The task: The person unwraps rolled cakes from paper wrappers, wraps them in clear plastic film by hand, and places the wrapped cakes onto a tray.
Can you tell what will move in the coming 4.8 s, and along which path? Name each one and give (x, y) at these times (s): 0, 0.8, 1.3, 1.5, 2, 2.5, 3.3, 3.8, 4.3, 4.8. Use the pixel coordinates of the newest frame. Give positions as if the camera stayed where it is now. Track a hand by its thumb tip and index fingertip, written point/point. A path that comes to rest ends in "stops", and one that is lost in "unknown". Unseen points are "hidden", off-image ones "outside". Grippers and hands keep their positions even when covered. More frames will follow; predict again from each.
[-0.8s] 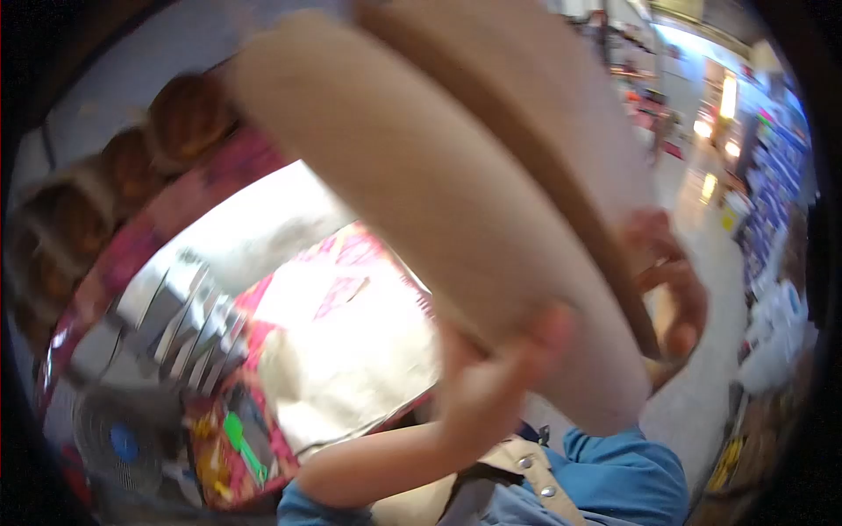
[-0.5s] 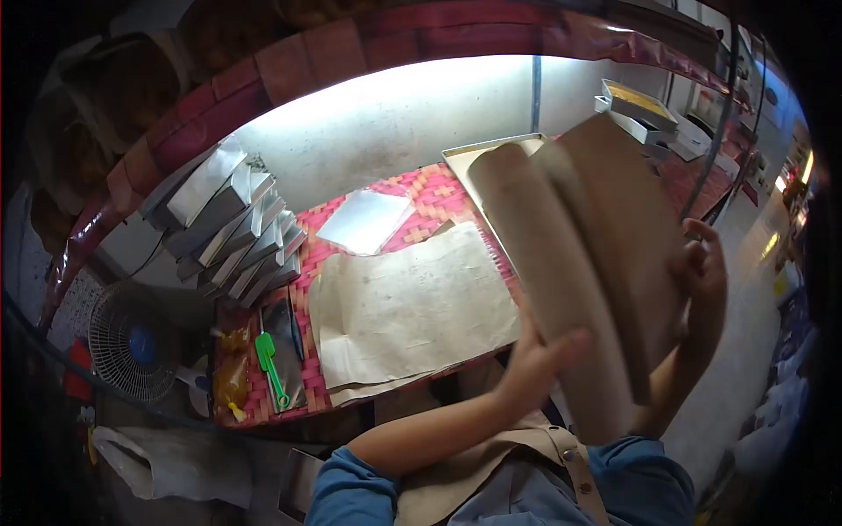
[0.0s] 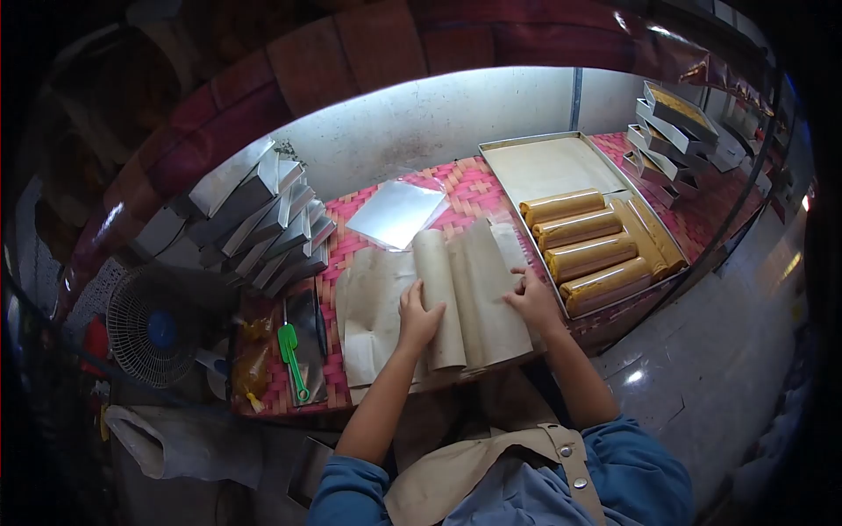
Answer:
brown paper wrapper: (468, 297) (455, 303) (441, 305) (441, 305) (441, 304) (441, 312) (426, 316) (422, 318) (419, 313) (438, 309)
clear plastic film sheet: hidden hidden hidden hidden hidden hidden hidden hidden (391, 221) (411, 263)
left hand: (439, 301)/(421, 277) (382, 282)/(372, 267) (353, 307)/(353, 312) (357, 310)/(355, 316) (359, 307)/(357, 312) (347, 331)/(345, 335) (361, 334)/(339, 318) (359, 336)/(344, 320) (365, 333)/(338, 306) (383, 291)/(381, 295)
right hand: (508, 297)/(516, 272) (509, 284)/(518, 282) (512, 279)/(520, 277) (516, 276)/(524, 274) (516, 271)/(523, 272) (516, 262)/(521, 262) (390, 250)/(391, 250) (398, 243)/(399, 235) (405, 219)/(407, 216) (458, 270)/(454, 269)

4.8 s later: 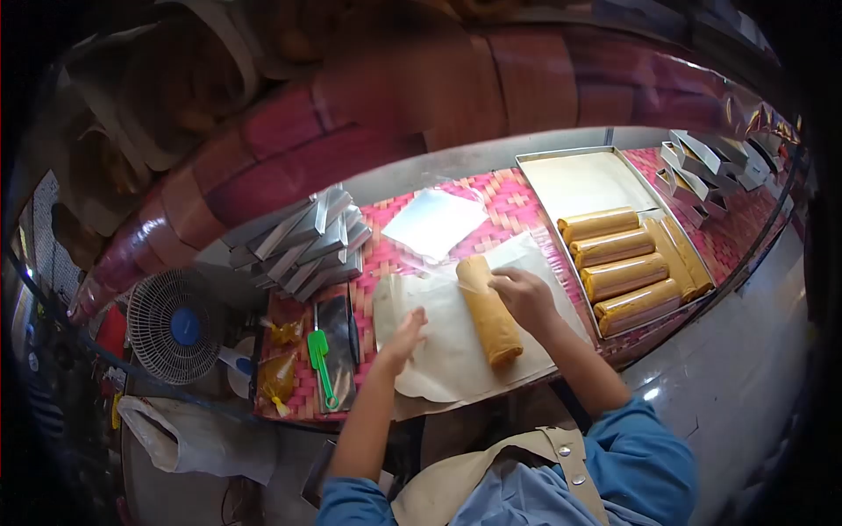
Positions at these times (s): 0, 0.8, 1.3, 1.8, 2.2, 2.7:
golden rolled cake: (488, 312) (488, 312) (490, 311) (492, 310) (495, 307) (542, 271)
clear plastic film sheet: (454, 279) (494, 301) (490, 303) (493, 305) (497, 305) (544, 271)
left hand: (423, 305)/(419, 307) (452, 323)/(445, 299) (478, 285)/(477, 293) (486, 291)/(484, 294) (482, 280)/(475, 275) (513, 254)/(528, 250)
right hand: (501, 287)/(497, 286) (544, 335)/(539, 329) (487, 300)/(490, 285) (490, 281)/(486, 292) (499, 282)/(489, 282) (550, 246)/(534, 237)

